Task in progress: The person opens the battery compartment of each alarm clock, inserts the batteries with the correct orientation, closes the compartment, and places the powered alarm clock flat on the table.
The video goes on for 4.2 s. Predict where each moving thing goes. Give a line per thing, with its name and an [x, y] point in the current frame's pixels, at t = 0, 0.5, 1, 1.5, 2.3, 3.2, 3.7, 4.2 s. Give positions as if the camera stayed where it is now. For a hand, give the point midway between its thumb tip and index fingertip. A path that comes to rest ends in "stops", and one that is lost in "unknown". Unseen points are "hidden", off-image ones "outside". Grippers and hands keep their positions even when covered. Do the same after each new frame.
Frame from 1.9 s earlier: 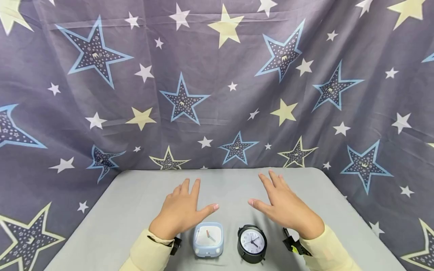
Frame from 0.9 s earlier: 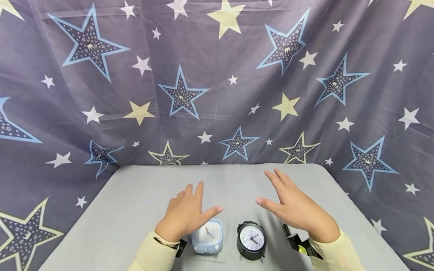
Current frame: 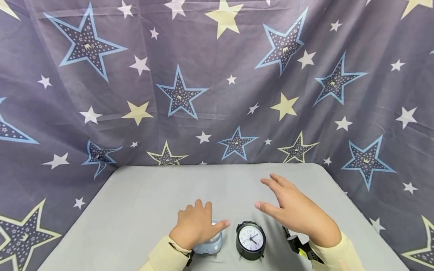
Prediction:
light blue square alarm clock: [209, 241] [209, 241] [209, 241] [209, 241] [211, 239] [213, 226] [215, 219] [219, 215]
left hand: [213, 215] [216, 219] [217, 222] [216, 225] [214, 224] [212, 211] [214, 207] [215, 207]
right hand: [253, 190] [253, 192] [251, 194] [249, 200] [250, 202] [244, 206] [239, 204] [230, 206]

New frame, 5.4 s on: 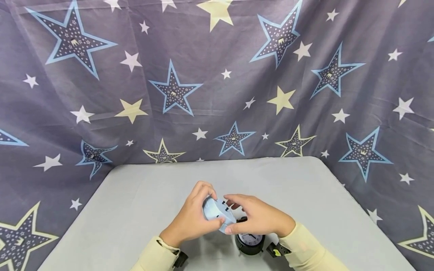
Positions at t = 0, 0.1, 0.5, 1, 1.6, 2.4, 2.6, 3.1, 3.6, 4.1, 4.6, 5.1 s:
light blue square alarm clock: [218, 215] [218, 215] [219, 214] [218, 222] [214, 228] [213, 232] stops
light blue battery cover: hidden hidden [230, 214] [228, 219] [223, 225] [222, 229] [222, 229] [221, 233] stops
left hand: [214, 208] [214, 208] [213, 211] [209, 217] [204, 224] [204, 227] stops
right hand: [220, 209] [220, 210] [219, 215] [219, 222] [215, 227] [214, 231] [214, 231] [220, 219] [221, 220] [220, 222] [220, 230] [221, 231]

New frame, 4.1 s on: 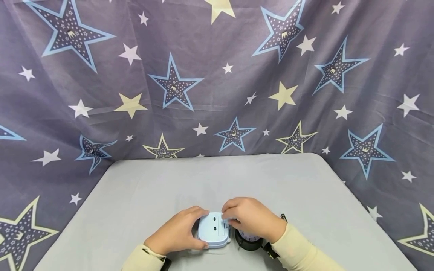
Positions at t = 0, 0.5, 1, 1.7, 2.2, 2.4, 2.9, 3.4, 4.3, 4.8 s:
right hand: [221, 219] [220, 226] [221, 227] [220, 228] [222, 226] stops

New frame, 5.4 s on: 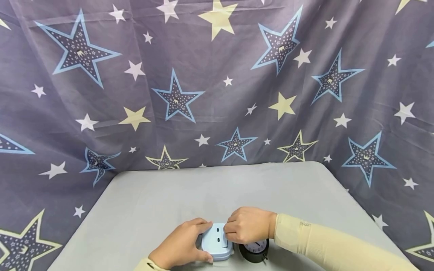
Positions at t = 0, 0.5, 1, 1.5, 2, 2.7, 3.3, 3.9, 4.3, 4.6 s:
light blue battery cover: [224, 238] [223, 238] [224, 238] [226, 238] [231, 244] [234, 263] outside hidden hidden hidden
right hand: [225, 233] [222, 234] [223, 233] [227, 232] [230, 238] [234, 257] [235, 270] outside stops

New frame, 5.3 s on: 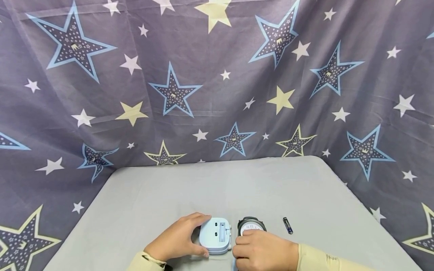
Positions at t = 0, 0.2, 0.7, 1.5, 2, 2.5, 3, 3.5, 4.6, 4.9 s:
white AA battery: hidden hidden hidden [178, 230] [178, 230] [178, 231] [180, 223] [183, 218] [198, 218] [204, 220]
left hand: [205, 232] [202, 230] [186, 228] [180, 228] [177, 233] [176, 231] [178, 220] [183, 215] [196, 218] [202, 218]
right hand: [235, 264] [234, 260] [229, 252] [230, 248] [230, 244] [233, 242] [236, 234] [240, 232] stops

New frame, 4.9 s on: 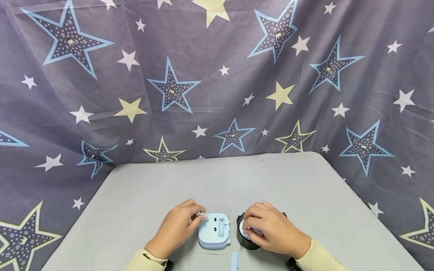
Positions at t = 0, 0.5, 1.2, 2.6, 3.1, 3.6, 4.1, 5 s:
white AA battery: [203, 216] [206, 217] [217, 220] [222, 224] stops
left hand: [201, 214] [203, 216] [214, 213] [219, 217] [219, 217] [217, 218] [217, 218] [209, 227]

